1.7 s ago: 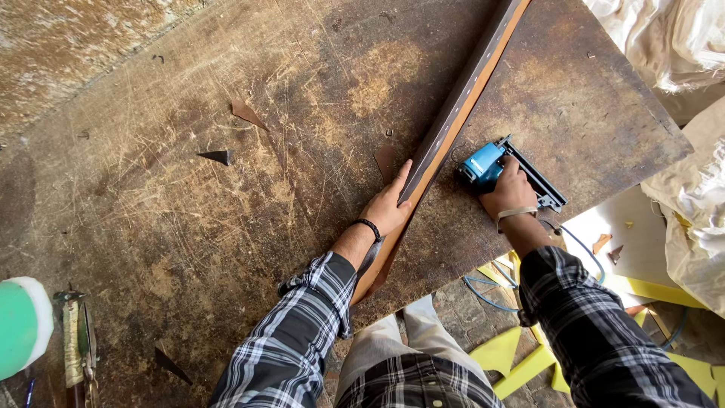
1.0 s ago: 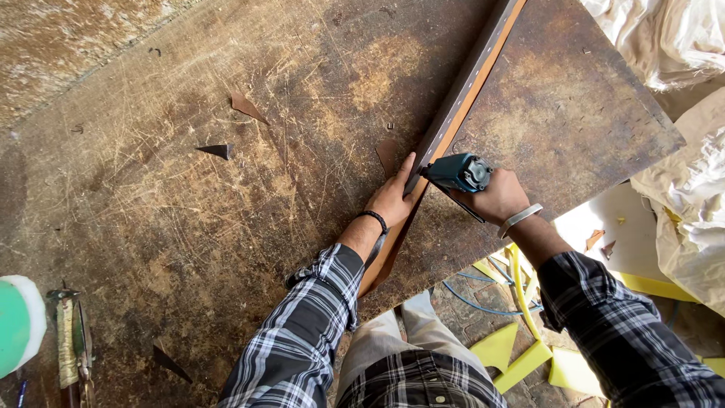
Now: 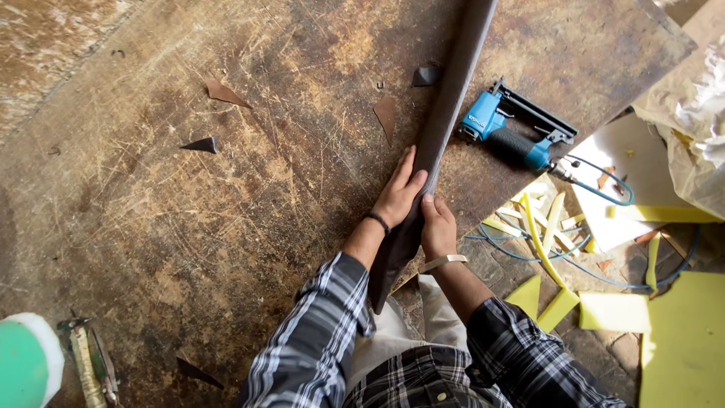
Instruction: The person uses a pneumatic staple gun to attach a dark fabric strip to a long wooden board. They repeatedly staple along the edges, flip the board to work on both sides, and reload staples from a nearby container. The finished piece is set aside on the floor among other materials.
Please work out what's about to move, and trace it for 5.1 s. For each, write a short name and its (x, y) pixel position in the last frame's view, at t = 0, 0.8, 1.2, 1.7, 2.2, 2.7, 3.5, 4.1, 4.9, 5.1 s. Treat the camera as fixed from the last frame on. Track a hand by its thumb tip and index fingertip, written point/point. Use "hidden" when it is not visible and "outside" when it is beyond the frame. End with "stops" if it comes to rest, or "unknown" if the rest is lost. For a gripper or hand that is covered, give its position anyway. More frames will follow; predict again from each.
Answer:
blue pneumatic staple gun: (512, 128) (512, 128) (512, 128) (512, 128) (512, 128) (512, 128) (474, 159) (451, 195) (495, 176) (495, 176)
long wooden board wrapped in dark fabric: (437, 136) (429, 133) (468, 102) (452, 100) (443, 116) (449, 103) (461, 92) (465, 94) (435, 130) (433, 147)
left hand: (423, 173)/(412, 145) (419, 214)/(406, 173) (443, 187)/(434, 143) (424, 179)/(413, 139) (404, 182)/(401, 157) (425, 174)/(410, 135) (405, 192)/(400, 151) (403, 205)/(405, 150) (420, 187)/(403, 155) (404, 199)/(399, 172)
right hand: (429, 195)/(415, 199) (435, 191)/(423, 195) (441, 186)/(422, 191) (436, 168)/(419, 175) (446, 163)/(432, 163) (435, 168)/(424, 169) (469, 179)/(484, 161) (447, 203)/(468, 197) (415, 217)/(403, 234) (413, 212)/(402, 219)

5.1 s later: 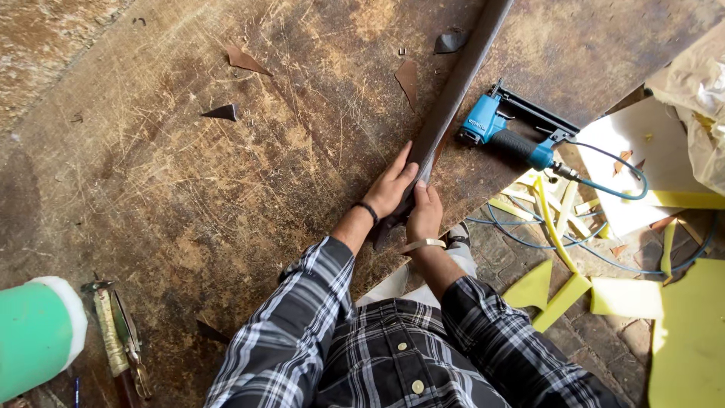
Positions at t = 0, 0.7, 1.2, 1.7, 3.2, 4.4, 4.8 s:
blue pneumatic staple gun: (514, 129) (514, 129) (516, 129) (455, 191) (420, 225) (464, 166) (526, 107)
long wooden board wrapped in dark fabric: (444, 113) (456, 98) (471, 79) (480, 70) (460, 89) (478, 63) (498, 36)
left hand: (414, 167)/(409, 141) (404, 209)/(399, 161) (397, 201)/(394, 161) (400, 203)/(393, 160) (389, 223)/(382, 181) (380, 236)/(374, 198) (381, 241)/(378, 204)
right hand: (423, 181)/(411, 188) (420, 174)/(414, 182) (495, 156)/(526, 109) (455, 197)/(473, 196) (429, 229)/(448, 222) (467, 180)/(481, 178) (513, 134)/(523, 92)

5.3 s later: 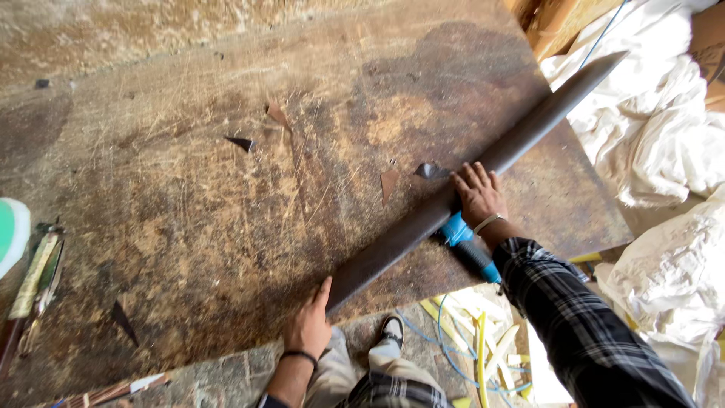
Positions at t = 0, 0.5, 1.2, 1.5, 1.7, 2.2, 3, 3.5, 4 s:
long wooden board wrapped in dark fabric: (476, 179) (508, 197) (403, 197) (384, 231) (373, 273) (378, 236) (365, 221) (368, 221) (377, 225)
left hand: (320, 319)/(327, 275) (266, 265)/(212, 248) (328, 326)/(325, 296) (316, 325)/(311, 297) (328, 338)/(323, 295) (344, 280)/(334, 255) (364, 234)/(368, 191) (359, 239)/(358, 198) (420, 172)/(420, 152)
right hand: (465, 193)/(452, 165) (456, 225)/(469, 194) (400, 194)/(418, 193) (407, 207)/(395, 199) (393, 263)/(379, 248) (364, 267)/(367, 269) (376, 217)/(373, 215) (435, 166)/(424, 170) (439, 184)/(430, 186)

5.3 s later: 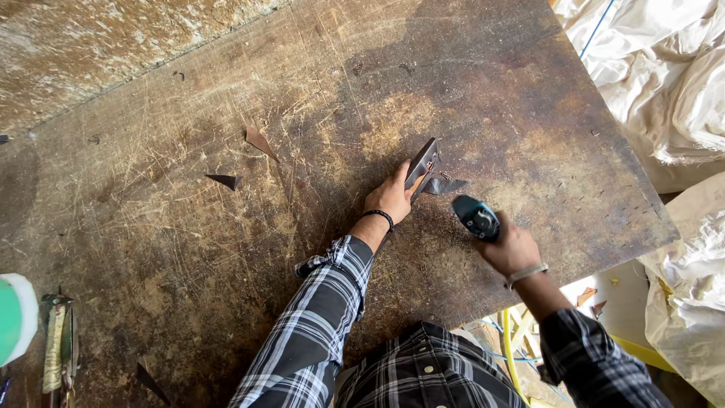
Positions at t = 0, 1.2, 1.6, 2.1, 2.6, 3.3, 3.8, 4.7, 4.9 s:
blue pneumatic staple gun: (478, 220) (454, 181) (448, 190) (474, 200) stops
long wooden board wrapped in dark fabric: (408, 190) (416, 176) (420, 169) (421, 173) (425, 178) (363, 239) (360, 240) (365, 197) (368, 199)
left hand: (407, 193)/(404, 160) (409, 194)/(406, 160) (406, 202)/(405, 158) (414, 199)/(408, 162) (431, 194)/(410, 165) (359, 228)/(355, 201) (370, 218)/(361, 182) (363, 214)/(354, 174) (362, 216)/(355, 177)
right hand: (480, 243)/(491, 224) (458, 199)/(471, 198) (455, 209)/(468, 209) (446, 217)/(448, 199) (419, 217)/(408, 215) (403, 191)/(391, 194) (401, 193)/(392, 198) (457, 222)/(487, 184) (465, 219)/(486, 182)

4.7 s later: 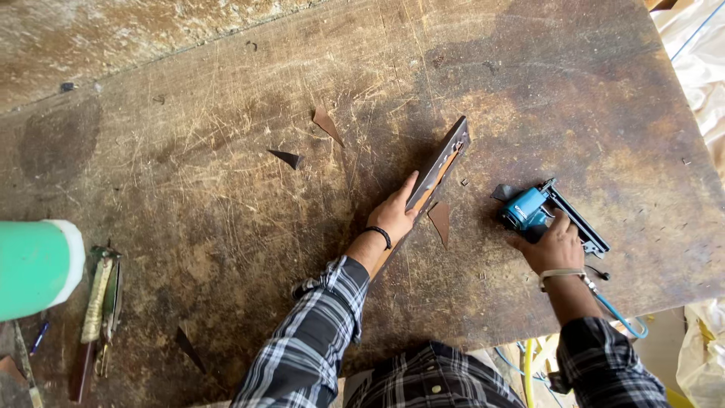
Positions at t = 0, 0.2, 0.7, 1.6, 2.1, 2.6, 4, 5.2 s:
blue pneumatic staple gun: (546, 218) (541, 217) (471, 204) (445, 223) (497, 226) (488, 214) (488, 214) (485, 230)
long wooden board wrapped in dark fabric: (421, 195) (423, 197) (424, 205) (429, 188) (439, 181) (386, 240) (404, 233) (406, 222)
left hand: (415, 211)/(414, 169) (414, 214)/(414, 173) (414, 224)/(414, 181) (410, 224)/(414, 175) (423, 216)/(420, 171) (399, 224)/(396, 193) (402, 243)/(395, 206) (391, 240)/(392, 202)
right hand: (513, 236)/(556, 202) (522, 234)/(552, 199) (464, 222)/(476, 216) (442, 238)/(467, 243) (467, 240)/(474, 220) (403, 229)/(399, 230) (436, 219)/(424, 220) (467, 245)/(491, 222)

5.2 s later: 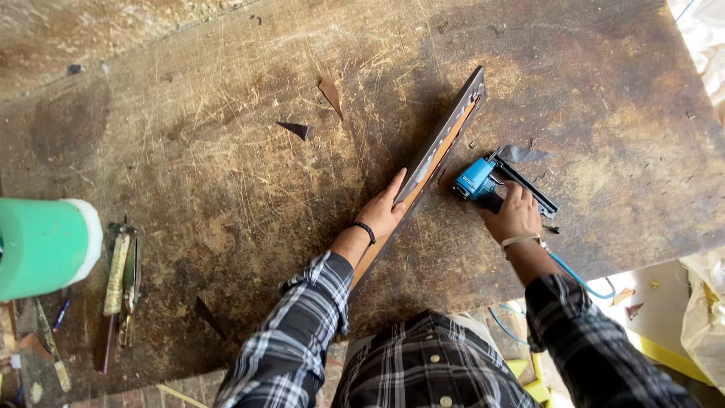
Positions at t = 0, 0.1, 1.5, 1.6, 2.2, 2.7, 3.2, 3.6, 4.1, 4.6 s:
blue pneumatic staple gun: (498, 186) (497, 181) (443, 199) (445, 200) (434, 206) (470, 197) (497, 197) stops
long wooden board wrapped in dark fabric: (417, 184) (419, 181) (430, 165) (429, 167) (423, 168) (427, 156) (422, 163) (413, 178) (414, 188) (423, 166)
left hand: (403, 203)/(401, 164) (402, 204)/(401, 166) (404, 208)/(403, 164) (407, 209)/(404, 163) (390, 224)/(381, 190) (398, 209)/(391, 174) (421, 203)/(400, 162) (386, 236)/(380, 205) (381, 219)/(384, 198) (419, 187)/(412, 150)
right hand: (479, 204)/(503, 178) (490, 212)/(508, 172) (445, 214)/(464, 216) (445, 215)/(459, 217) (431, 221)/(455, 227) (461, 215)/(480, 203) (428, 199)/(420, 200) (415, 191)/(415, 195) (436, 179)/(427, 186) (431, 186)/(421, 190)

